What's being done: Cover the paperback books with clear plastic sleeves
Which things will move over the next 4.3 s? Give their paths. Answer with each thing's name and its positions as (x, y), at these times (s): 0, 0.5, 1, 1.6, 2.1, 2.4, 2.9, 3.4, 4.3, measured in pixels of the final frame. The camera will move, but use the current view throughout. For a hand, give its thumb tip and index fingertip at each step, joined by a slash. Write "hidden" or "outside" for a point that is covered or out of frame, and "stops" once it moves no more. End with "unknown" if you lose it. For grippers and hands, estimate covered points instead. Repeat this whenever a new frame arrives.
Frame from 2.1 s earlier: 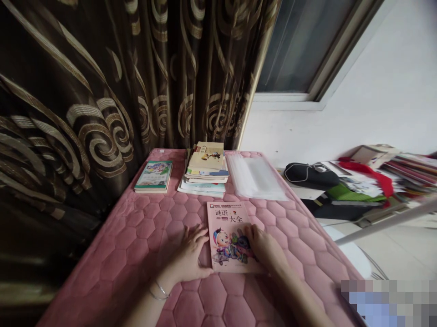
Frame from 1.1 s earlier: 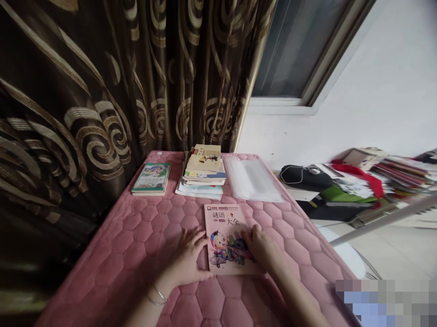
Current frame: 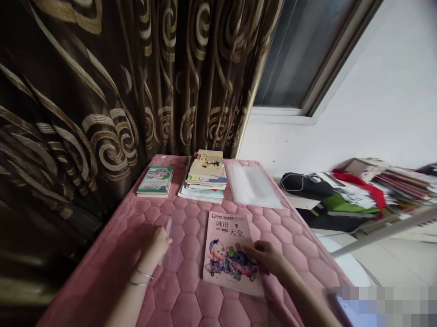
pink paperback riddle book: (231, 252) hidden hidden (216, 274) (215, 274) (215, 274) (219, 281) (217, 265) (219, 264)
clear plastic book sleeve: (236, 253) hidden hidden (219, 274) (219, 274) (219, 274) (214, 253) (220, 230) (215, 215)
left hand: (168, 237)/(165, 236) (201, 200)/(203, 202) (209, 219)/(212, 218) (191, 312)/(208, 288) (188, 310)/(209, 290) (189, 309)/(203, 298) (196, 246)/(194, 252) (187, 217)/(185, 214) (194, 219)/(192, 213)

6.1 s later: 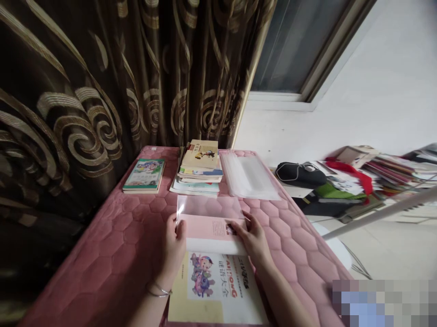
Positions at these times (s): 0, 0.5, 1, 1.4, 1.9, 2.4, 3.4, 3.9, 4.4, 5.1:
pink paperback riddle book: (214, 265) (214, 264) (215, 263) (216, 260) (215, 260) (215, 257) (215, 258) (213, 255) stops
right hand: (233, 221)/(239, 211) (236, 220)/(239, 227) (237, 225)/(234, 227) (238, 224)/(234, 224) (238, 222)/(236, 227) unknown

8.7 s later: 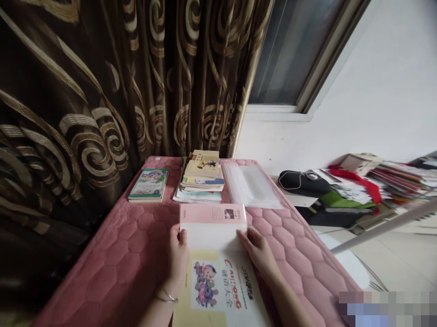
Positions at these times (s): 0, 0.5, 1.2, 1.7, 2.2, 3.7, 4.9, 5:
left hand: (185, 229)/(185, 228) (184, 230)/(181, 223) (197, 240)/(208, 230) (212, 230)/(209, 215) (210, 231)/(204, 213) (203, 251)/(194, 234) stops
right hand: (239, 232)/(245, 242) (237, 227)/(238, 228) (233, 231)/(229, 230) (234, 231)/(230, 228) (228, 233)/(225, 221) (214, 222)/(221, 212) (184, 209)/(191, 212) (186, 210)/(191, 212)

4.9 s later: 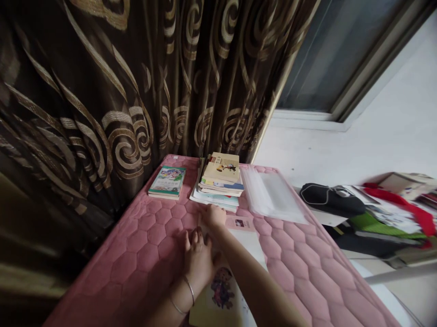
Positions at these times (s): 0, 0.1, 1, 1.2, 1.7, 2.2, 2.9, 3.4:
left hand: (220, 252)/(210, 236) (220, 252)/(210, 237) (269, 260)/(251, 233) (273, 261)/(253, 233) (272, 260)/(255, 234) (270, 262)/(254, 236) (224, 254)/(225, 236) (215, 221)/(216, 217)
right hand: (202, 209)/(208, 213) (204, 210)/(208, 213) (257, 235)/(252, 236) (253, 227)/(257, 229) (252, 227)/(259, 230) (251, 218)/(258, 223) (227, 245)/(226, 230) (254, 253)/(253, 244)

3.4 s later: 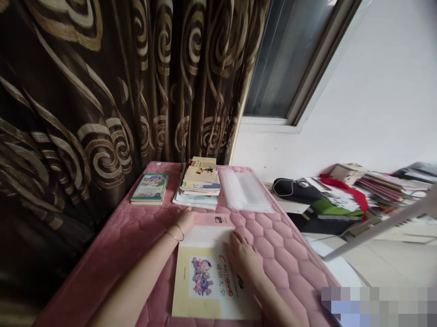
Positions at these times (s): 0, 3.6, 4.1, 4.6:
clear plastic book sleeve: (208, 223) (188, 244) (196, 244) hidden
left hand: (196, 221)/(197, 217) (197, 245)/(191, 228) unknown
right hand: (229, 244)/(229, 237) (197, 244)/(195, 231) (199, 243)/(197, 232) unknown

